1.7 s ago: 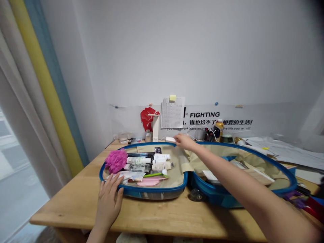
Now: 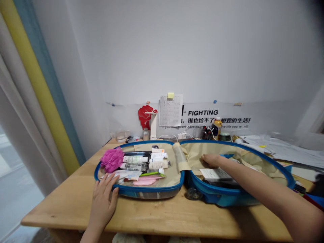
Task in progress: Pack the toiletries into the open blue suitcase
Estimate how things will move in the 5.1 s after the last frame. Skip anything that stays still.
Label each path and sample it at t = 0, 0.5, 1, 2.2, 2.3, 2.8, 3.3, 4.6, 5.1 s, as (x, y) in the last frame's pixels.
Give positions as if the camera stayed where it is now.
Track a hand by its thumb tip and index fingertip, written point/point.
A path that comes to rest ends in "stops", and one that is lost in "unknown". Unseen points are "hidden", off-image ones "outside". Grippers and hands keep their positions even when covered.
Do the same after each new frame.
small blue bottle: (227, 157) (227, 157) (227, 157) (227, 157) (227, 157) (227, 157) hidden (145, 171) (149, 170)

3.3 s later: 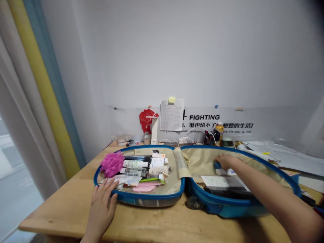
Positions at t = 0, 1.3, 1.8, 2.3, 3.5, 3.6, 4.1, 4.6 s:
white tube with purple logo: (228, 172) (228, 172) (228, 172) (225, 170) (140, 164) (143, 163) stops

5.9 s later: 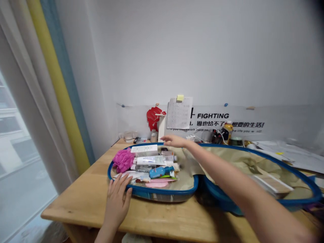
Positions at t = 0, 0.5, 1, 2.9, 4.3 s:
tall black bottle: hidden (249, 192) hidden (140, 171) (140, 171)
pack of cotton swabs: (273, 184) (273, 184) (273, 184) (252, 169) (173, 158)
right hand: (163, 146)/(161, 142) (251, 202)/(238, 195) unknown

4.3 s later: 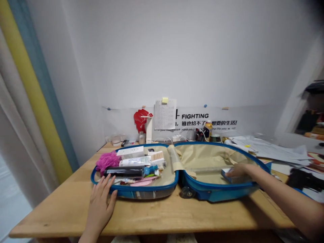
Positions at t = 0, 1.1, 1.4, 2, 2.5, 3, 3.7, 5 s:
open blue suitcase: (179, 170) (179, 170) (179, 170) (179, 170) (162, 170) (142, 171) (139, 172) (139, 172)
white and blue box: hidden (155, 153) (155, 155) (153, 155) (153, 155) (153, 155) (117, 156) (202, 176)
left hand: (115, 190)/(114, 176) (115, 190)/(115, 176) (115, 190)/(115, 176) (135, 188)/(136, 186) (111, 188)/(112, 187) (84, 191)/(84, 188) (119, 153)/(111, 159) (205, 190)/(196, 171)

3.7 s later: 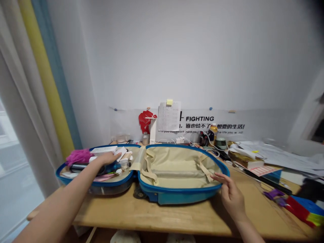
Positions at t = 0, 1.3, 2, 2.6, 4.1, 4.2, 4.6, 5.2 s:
long white carton: (104, 151) (104, 151) (104, 151) (104, 151) (104, 151) (104, 151) (109, 149) (122, 136)
pack of cotton swabs: (126, 157) (126, 157) (126, 157) (125, 155) (202, 175) stops
white and blue box: (119, 155) (200, 179) stops
left hand: (121, 151)/(114, 157) (203, 193)/(195, 174) (193, 171)/(192, 161) (133, 157)/(125, 151) (186, 157)/(184, 153) (172, 150)/(172, 147) (109, 150)/(113, 145) (124, 141)/(127, 134)

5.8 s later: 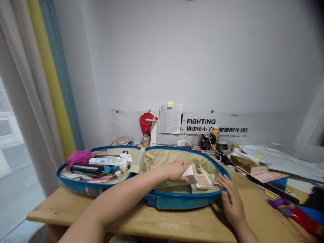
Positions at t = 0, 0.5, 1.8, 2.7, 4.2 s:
white tube with purple logo: (106, 161) (106, 161) (106, 161) (106, 161) (120, 149)
long white carton: (184, 173) (175, 180) stops
tall black bottle: (87, 169) (87, 169) (130, 152) (171, 189) (176, 189)
left hand: (189, 182)/(190, 165) (183, 192)/(183, 174) (133, 159)/(137, 148) (178, 190)/(177, 180) (109, 147)/(114, 143)

